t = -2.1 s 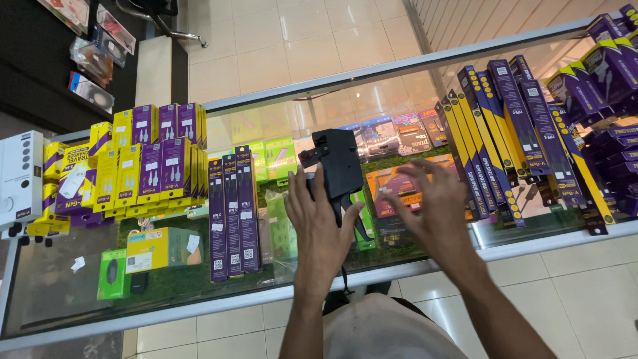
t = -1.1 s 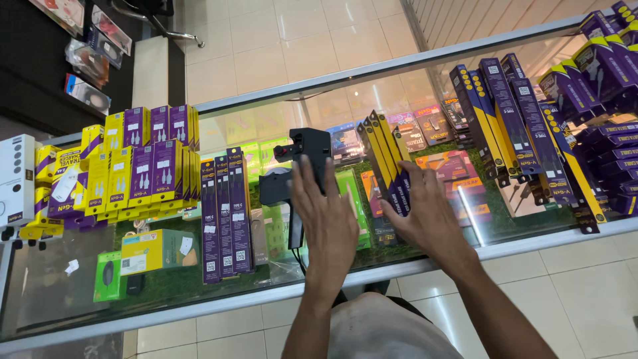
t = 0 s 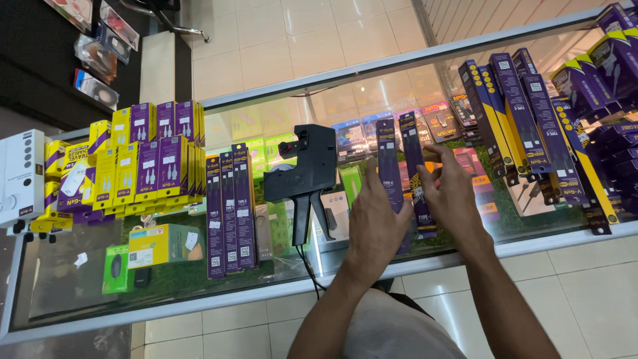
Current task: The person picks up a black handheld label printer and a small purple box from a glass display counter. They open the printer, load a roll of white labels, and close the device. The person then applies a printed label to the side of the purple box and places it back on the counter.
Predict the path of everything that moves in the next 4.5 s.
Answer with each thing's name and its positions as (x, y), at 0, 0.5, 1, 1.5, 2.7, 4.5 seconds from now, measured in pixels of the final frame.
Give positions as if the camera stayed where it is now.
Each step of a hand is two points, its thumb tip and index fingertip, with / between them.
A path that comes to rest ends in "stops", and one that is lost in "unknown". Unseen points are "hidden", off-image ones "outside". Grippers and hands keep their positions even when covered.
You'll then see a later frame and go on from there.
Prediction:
black handheld label gun: (310, 170) (310, 170) (310, 170) (310, 170) (310, 170) (365, 199)
slim purple cable box: (389, 179) (369, 170) (372, 173) (377, 172) (378, 168) hidden
slim purple cable box: hidden hidden (382, 172) (386, 159) (388, 155) (373, 135)
slim purple cable box: (392, 174) (394, 183) (396, 180) (398, 176) (404, 173) (378, 139)
slim purple cable box: (416, 170) (413, 171) (412, 160) (422, 159) (426, 161) (426, 161)
left hand: (405, 200)/(369, 158) (386, 185)/(359, 169) (380, 210)/(373, 175) (426, 229)/(404, 183) (427, 225)/(389, 170) (397, 246)/(352, 193)
right hand: (421, 165)/(427, 144) (416, 173)/(421, 160) (404, 202)/(402, 177) (425, 183)/(434, 158) (416, 187)/(416, 177) (378, 254)/(369, 243)

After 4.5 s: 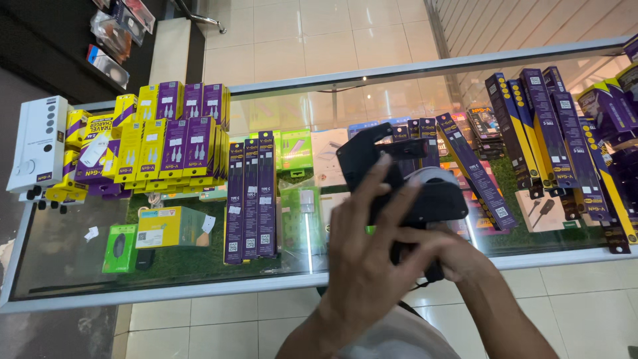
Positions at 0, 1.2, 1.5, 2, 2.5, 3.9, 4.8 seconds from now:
black handheld label gun: (399, 194) (439, 204) (437, 203) (438, 210) (437, 221) (403, 198) (443, 200)
small white label sticker: hidden hidden hidden hidden (386, 206) (173, 234) (173, 234)
left hand: (446, 238)/(412, 180) (382, 190)/(387, 184) (376, 179)/(382, 177) (371, 187)/(383, 185) (373, 200)/(386, 203) (228, 209)/(222, 192) (407, 199)/(374, 152)
right hand: (402, 252)/(391, 241) (453, 256)/(454, 268) (441, 255)/(449, 270) (445, 267)/(449, 277) (453, 281)/(455, 292) (407, 250)/(415, 262) (426, 250)/(454, 258)

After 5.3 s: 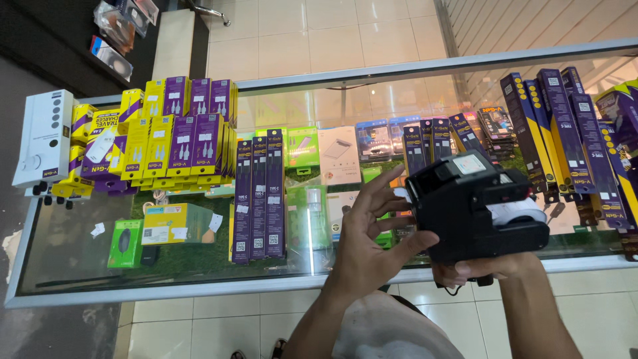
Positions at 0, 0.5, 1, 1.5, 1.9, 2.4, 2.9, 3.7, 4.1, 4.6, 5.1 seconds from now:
black handheld label gun: (469, 214) (477, 227) (477, 229) (488, 233) (483, 230) (481, 229) (479, 227) (442, 197) (377, 191) (367, 195) (365, 193)
left hand: (433, 236)/(400, 167) (405, 224)/(408, 217) (406, 225)/(412, 220) (420, 239)/(429, 241) (424, 250)/(437, 244) (426, 244)/(429, 243) (422, 240)/(431, 239) (436, 224)/(388, 165) (366, 192)/(333, 157) (367, 192)/(336, 154) (379, 224)/(339, 169)
right hand: (457, 271)/(442, 263) (467, 279)/(431, 243) (464, 280)/(433, 249) (478, 294)/(436, 264) (476, 291)/(431, 257) (474, 293)/(444, 282) (472, 293)/(461, 293) (451, 251)/(425, 271) (449, 206)/(463, 164) (364, 177)/(356, 149) (359, 202)/(359, 163)

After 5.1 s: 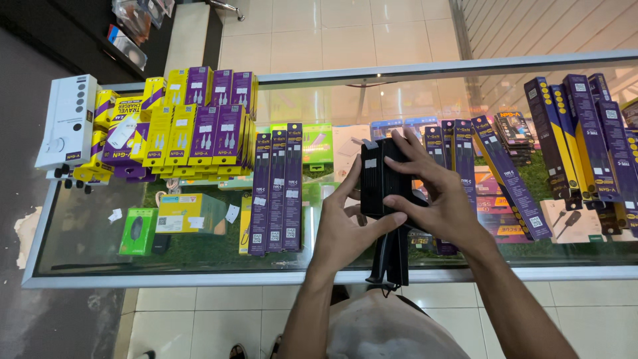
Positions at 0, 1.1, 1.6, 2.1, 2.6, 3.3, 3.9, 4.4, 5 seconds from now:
black handheld label gun: (389, 189) (391, 187) (396, 187) (394, 191) (394, 193) (395, 205) (407, 209) (406, 205) (407, 204)
left hand: (403, 221)/(362, 165) (409, 218)/(359, 163) (385, 198)/(381, 169) (372, 195)/(380, 169) (337, 177)/(353, 156) (357, 172)/(359, 152) (387, 195)/(390, 190) (384, 191)/(395, 187) (390, 188)/(393, 181)
right hand: (383, 198)/(385, 159) (387, 194)/(386, 157) (390, 231)/(391, 145) (381, 214)/(390, 138) (383, 229)/(385, 147) (403, 263)/(394, 165) (429, 256)/(412, 182) (421, 249)/(418, 184) (413, 251)/(411, 186)

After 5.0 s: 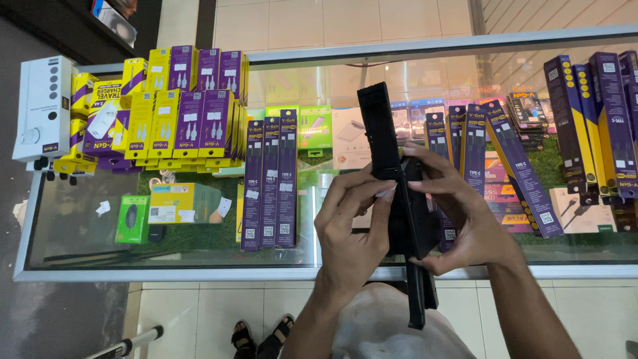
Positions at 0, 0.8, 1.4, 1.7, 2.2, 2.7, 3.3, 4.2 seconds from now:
black handheld label gun: (407, 207) (400, 198) (410, 193) (410, 197) (411, 199) (412, 194) (408, 189) (404, 187)
left hand: (388, 191)/(392, 183) (421, 212)/(376, 163) (399, 219)/(381, 196) (410, 241)/(388, 205) (381, 225)/(401, 201) (408, 246)/(407, 223) (394, 189)/(400, 180) (405, 197)/(398, 180)
right hand: (412, 257)/(412, 189) (401, 231)/(403, 188) (405, 244)/(421, 190) (409, 245)/(427, 198) (412, 249)/(432, 198) (411, 247)/(430, 193) (410, 243)/(421, 180) (409, 235)/(418, 171)

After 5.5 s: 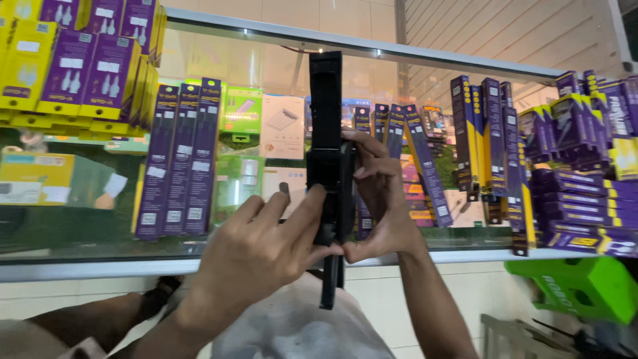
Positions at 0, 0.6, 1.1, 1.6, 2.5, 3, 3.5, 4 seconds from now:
black handheld label gun: (331, 189) (325, 190) (322, 188) (322, 187) (323, 168) (344, 131) (345, 123) (352, 126)
left hand: (344, 251)/(310, 203) (307, 197)/(311, 192) (308, 202)/(300, 199) (292, 196)/(306, 191) (319, 277)/(293, 127) (340, 196)/(319, 107) (354, 165)/(298, 99) (331, 165)/(310, 96)
right hand: (340, 254)/(358, 177) (325, 238)/(348, 180) (325, 234)/(344, 182) (325, 232)/(342, 181) (339, 238)/(361, 159) (339, 210)/(374, 156) (364, 193)/(355, 157) (324, 194)/(354, 149)

